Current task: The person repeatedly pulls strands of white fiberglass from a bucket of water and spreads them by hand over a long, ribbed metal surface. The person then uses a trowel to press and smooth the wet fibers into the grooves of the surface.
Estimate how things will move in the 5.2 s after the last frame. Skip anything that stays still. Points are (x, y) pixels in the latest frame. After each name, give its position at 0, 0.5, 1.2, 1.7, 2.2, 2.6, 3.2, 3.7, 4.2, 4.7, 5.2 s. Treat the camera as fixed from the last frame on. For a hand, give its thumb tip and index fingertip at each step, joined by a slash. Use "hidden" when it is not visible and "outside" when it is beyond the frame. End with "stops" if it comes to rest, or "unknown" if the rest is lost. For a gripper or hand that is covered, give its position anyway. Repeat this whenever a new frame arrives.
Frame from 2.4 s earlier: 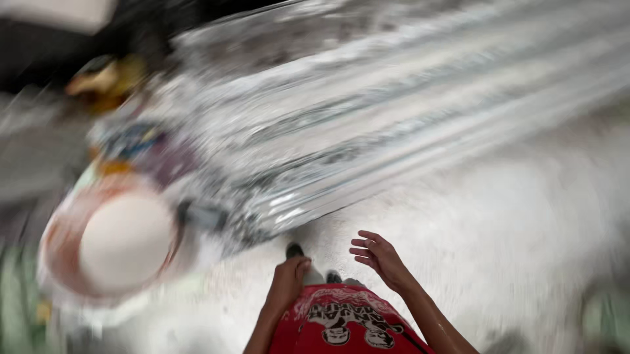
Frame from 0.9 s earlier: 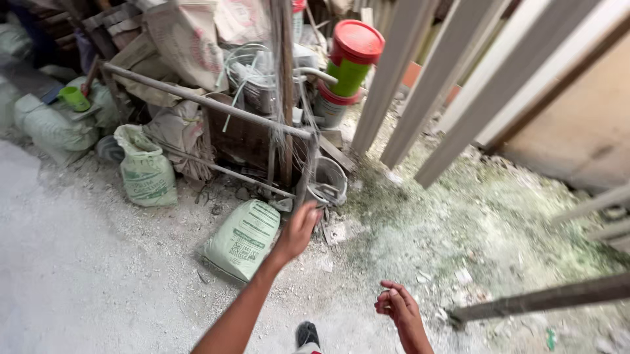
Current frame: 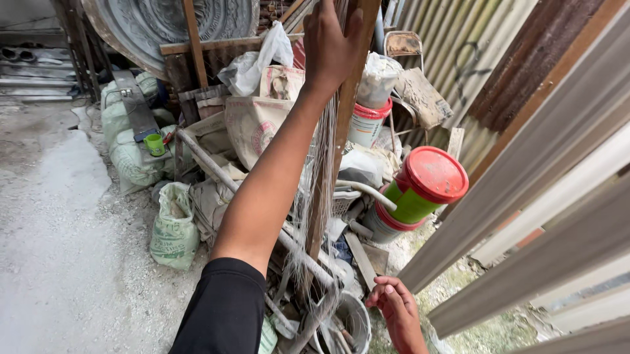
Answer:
bundle of white fiberglass strands: (323, 157) (262, 162) (165, 169) outside outside outside outside outside outside outside outside
right hand: (389, 289)/(377, 282) (390, 254)/(378, 249) (273, 239)/(273, 220) outside outside outside outside outside outside outside outside

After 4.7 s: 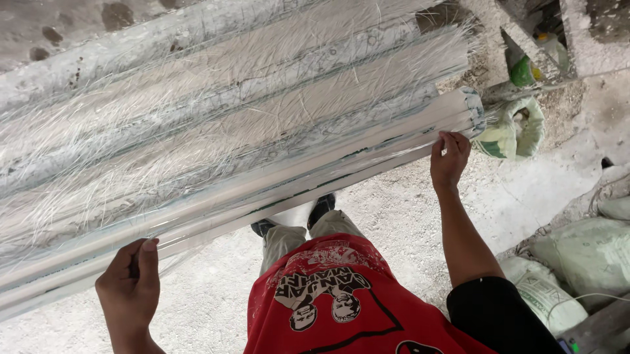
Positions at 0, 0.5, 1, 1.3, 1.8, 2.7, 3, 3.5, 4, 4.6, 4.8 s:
bundle of white fiberglass strands: (300, 192) (288, 198) (289, 197) (285, 196) (253, 208) (167, 236) (105, 258) (59, 273) outside outside outside
left hand: (150, 245)/(150, 242) (131, 256)/(131, 256) (150, 251)/(152, 248) (164, 243)/(165, 239) (84, 264)/(93, 288) (84, 251)/(92, 269) outside outside outside outside outside
right hand: (441, 138)/(442, 132) (425, 145)/(427, 138) (421, 147)/(422, 142) (419, 143)/(423, 141) (420, 139)/(424, 140) (229, 200)/(235, 199) (234, 195)/(240, 194) (169, 230)/(176, 226) (175, 232)/(181, 230) (16, 297)/(22, 294) (3, 299)/(11, 296)

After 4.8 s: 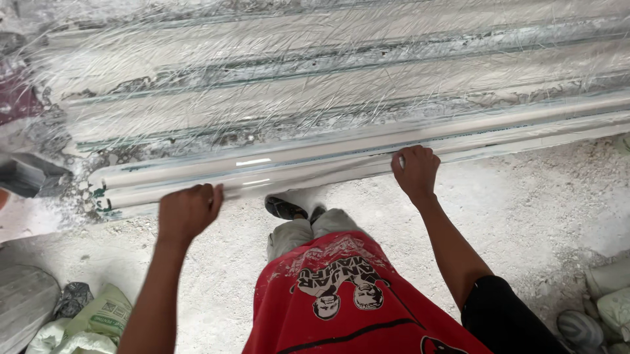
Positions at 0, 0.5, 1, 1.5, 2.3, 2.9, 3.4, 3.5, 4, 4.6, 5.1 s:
bundle of white fiberglass strands: (313, 177) (249, 178) (186, 189) (153, 196) (163, 192) hidden hidden hidden hidden hidden hidden
left hand: (220, 186)/(207, 205) (147, 189)/(133, 206) (116, 195)/(108, 201) (113, 196)/(109, 194) (113, 205)/(121, 195) outside outside outside outside outside outside
right hand: (395, 157)/(399, 155) (329, 160)/(338, 160) (245, 178)/(251, 177) (180, 195)/(171, 189) (136, 204)/(141, 200) outside outside outside outside outside outside

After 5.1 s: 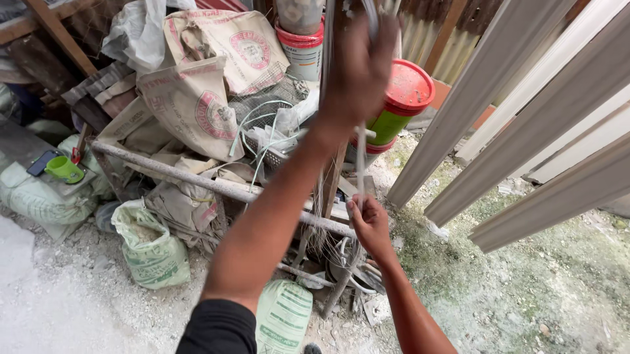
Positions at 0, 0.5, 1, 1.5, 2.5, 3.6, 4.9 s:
bundle of white fiberglass strands: (362, 138) (112, 186) outside outside hidden hidden hidden
left hand: (385, 29)/(383, 41) (27, 130)/(39, 146) outside unknown
right hand: (350, 204)/(349, 205) (257, 249)/(256, 233) outside outside outside outside outside

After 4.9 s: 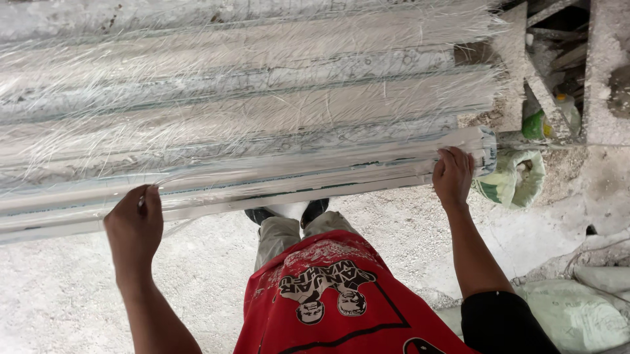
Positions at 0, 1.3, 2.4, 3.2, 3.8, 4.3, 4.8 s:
bundle of white fiberglass strands: (300, 168) (222, 184) (82, 208) outside outside outside outside
left hand: (152, 190)/(153, 189) (120, 210)/(112, 200) outside outside outside outside outside
right hand: (441, 158)/(440, 150) (312, 159)/(318, 158) (223, 168)/(233, 166) (152, 193)/(161, 188) (48, 208)/(61, 203) outside/(8, 206) outside

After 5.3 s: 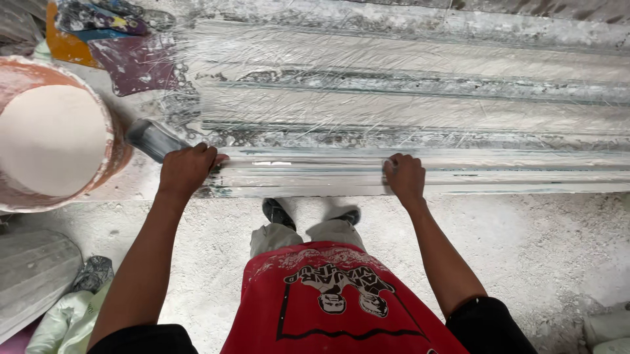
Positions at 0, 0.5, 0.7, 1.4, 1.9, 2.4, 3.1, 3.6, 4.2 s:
bundle of white fiberglass strands: (303, 163) (275, 164) (263, 165) (229, 165) (237, 167) hidden hidden hidden hidden
gray plastic scoop: (156, 141) (156, 141) (156, 141) (156, 141) (159, 140) (107, 213) (8, 125) (75, 131) (37, 118)
left hand: (225, 156)/(209, 159) (217, 160)/(205, 163) (216, 159)/(206, 163) (200, 167)/(196, 161) (160, 157)/(160, 160) (87, 226)/(84, 221) (10, 138)/outside (87, 129)/(79, 125) (4, 132)/outside
right hand: (386, 162)/(391, 161) (333, 165)/(334, 161) (312, 171)/(305, 165) (252, 171)/(244, 162) (237, 170)/(231, 162) (245, 166)/(239, 157) (250, 145)/(245, 139) (256, 149)/(252, 142) (266, 135)/(264, 130)

